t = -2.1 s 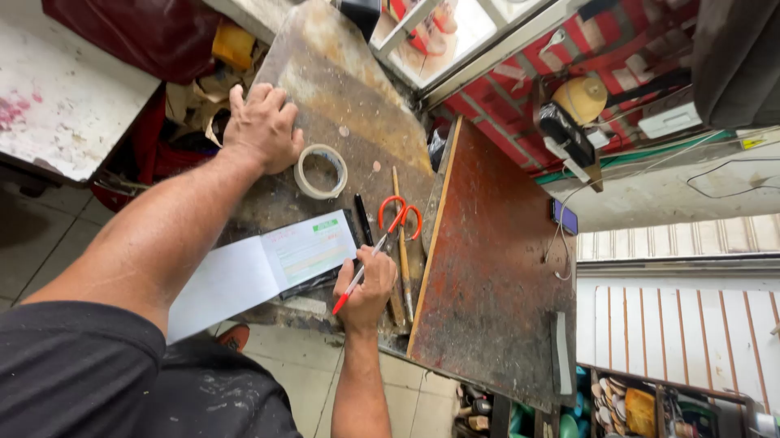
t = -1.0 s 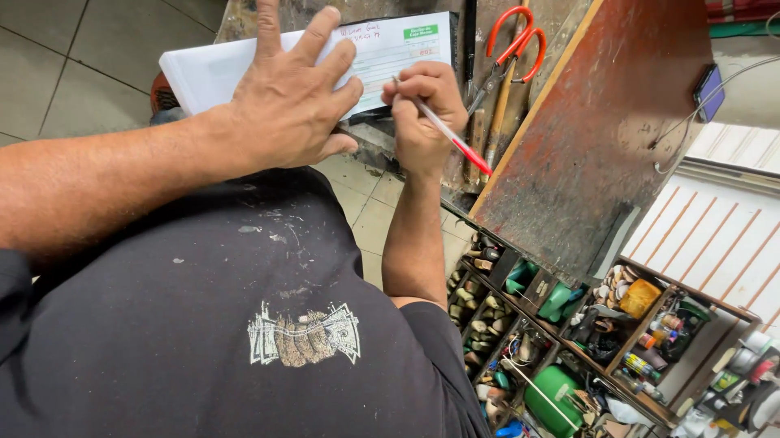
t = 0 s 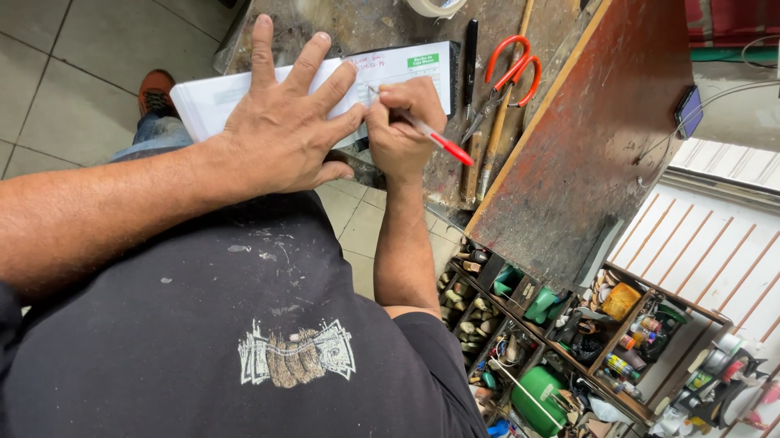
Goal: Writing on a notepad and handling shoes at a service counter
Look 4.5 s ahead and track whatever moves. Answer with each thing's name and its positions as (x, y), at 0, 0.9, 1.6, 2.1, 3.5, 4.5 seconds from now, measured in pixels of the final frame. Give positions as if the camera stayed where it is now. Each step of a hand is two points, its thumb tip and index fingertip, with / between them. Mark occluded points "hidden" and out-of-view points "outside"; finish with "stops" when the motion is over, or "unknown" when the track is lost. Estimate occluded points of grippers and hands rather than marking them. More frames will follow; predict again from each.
clear pen with red cap: (424, 128) (500, 133) (431, 128) (429, 130) (443, 129) (444, 125)
right hand: (382, 103)/(383, 105) (479, 100)/(482, 99) (388, 93)/(393, 100) (392, 99)/(394, 106) (404, 98)/(407, 105) (410, 91)/(412, 100)

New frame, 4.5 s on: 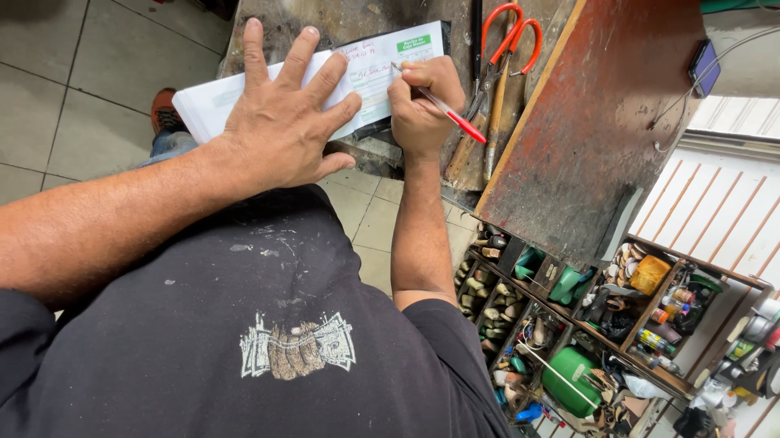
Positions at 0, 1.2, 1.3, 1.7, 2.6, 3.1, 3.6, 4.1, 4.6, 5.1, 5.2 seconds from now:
clear pen with red cap: (441, 105) (418, 121) (420, 116) (435, 116) (430, 110) (425, 118) (427, 121) (439, 117) (433, 113) stops
right hand: (404, 75)/(406, 83) (378, 92)/(379, 99) (380, 92)/(382, 98) (394, 86)/(399, 94) (386, 88)/(391, 91) (388, 94)/(389, 97) (391, 95)/(394, 100) (399, 87)/(404, 95) stops

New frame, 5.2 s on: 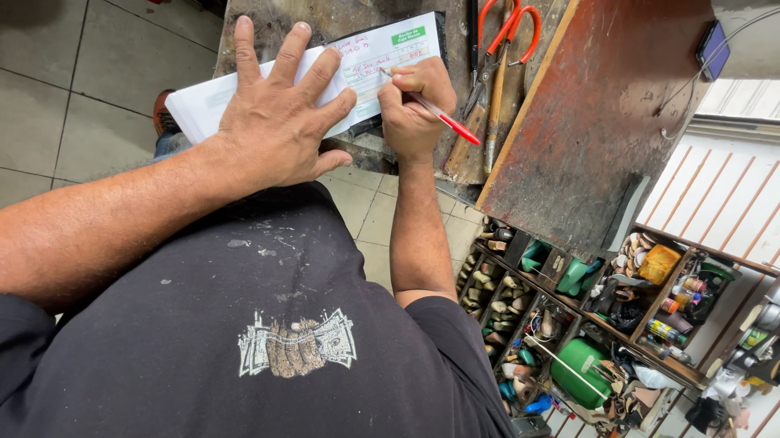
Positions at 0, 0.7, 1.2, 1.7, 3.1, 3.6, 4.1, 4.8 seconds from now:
clear pen with red cap: (430, 107) (443, 101) (439, 102) (442, 104) (418, 124) (420, 124) stops
right hand: (393, 81)/(396, 88) (399, 77)/(406, 83) (399, 78)/(403, 86) (403, 75)/(408, 85) (381, 102)/(383, 107) (384, 100)/(386, 106) stops

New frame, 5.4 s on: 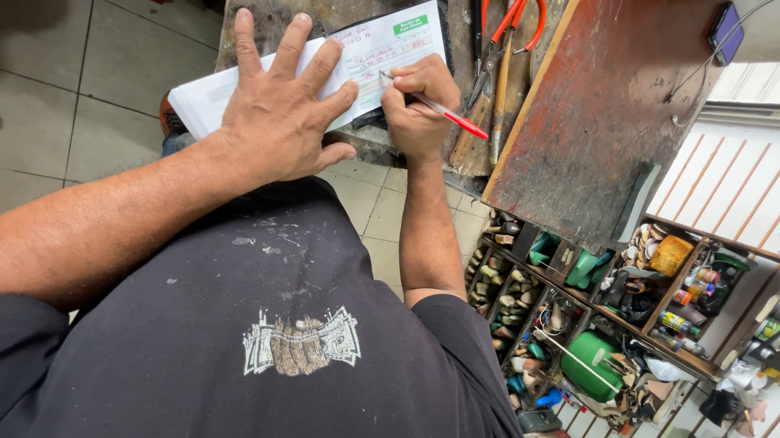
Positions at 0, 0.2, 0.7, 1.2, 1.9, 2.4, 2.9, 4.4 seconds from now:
clear pen with red cap: (435, 106) (433, 111) (441, 106) (444, 105) (456, 99) (455, 99) (458, 96) (484, 105)
right hand: (396, 84)/(399, 91) (395, 84)/(399, 91) (402, 82)/(406, 88) (406, 82)/(409, 85) (414, 72)/(421, 79) (419, 72)/(423, 80) (420, 70)/(425, 76) (441, 87)/(447, 92)

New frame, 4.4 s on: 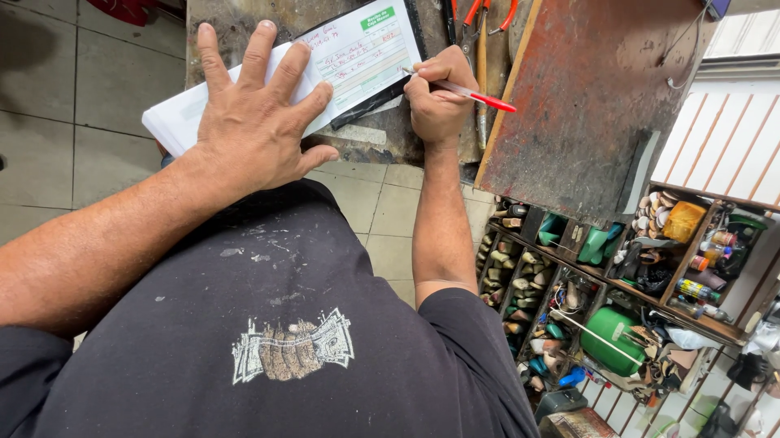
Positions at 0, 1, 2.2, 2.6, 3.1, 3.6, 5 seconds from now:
clear pen with red cap: (461, 90) (477, 87) (437, 94) (418, 93) (427, 90) (427, 87) (466, 18)
right hand: (416, 76)/(422, 81) (428, 68)/(431, 79) (383, 89)/(386, 93) (375, 84)/(376, 89) (383, 79)/(387, 82) (381, 79)/(384, 83) (438, 62)/(444, 25)

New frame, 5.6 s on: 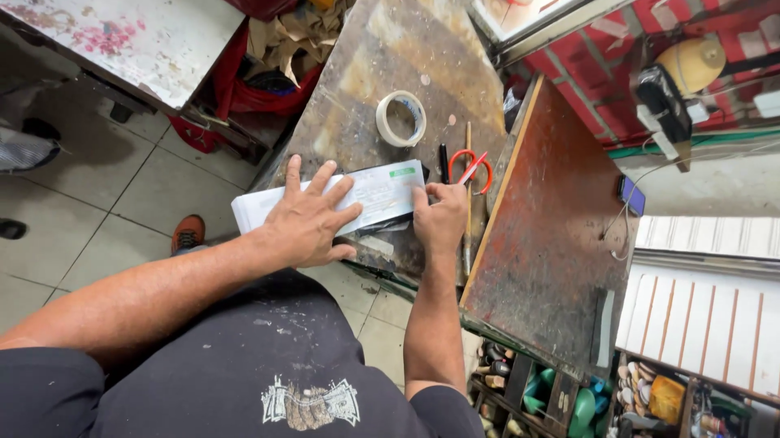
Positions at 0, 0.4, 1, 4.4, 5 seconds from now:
white receipt pad: (331, 204) (324, 205) (330, 207) (350, 200) (355, 201)
receipt slip with green label: (385, 191) (377, 196) (439, 193) hidden hidden
left hand: (352, 254)/(356, 209) (349, 257)/(335, 209) (339, 263)/(331, 208) outside (248, 132)/(236, 94)
right hand: (415, 189)/(424, 192) (421, 199)/(420, 203) (472, 213)/(476, 212) (403, 178)/(408, 185) (411, 191)/(412, 196)

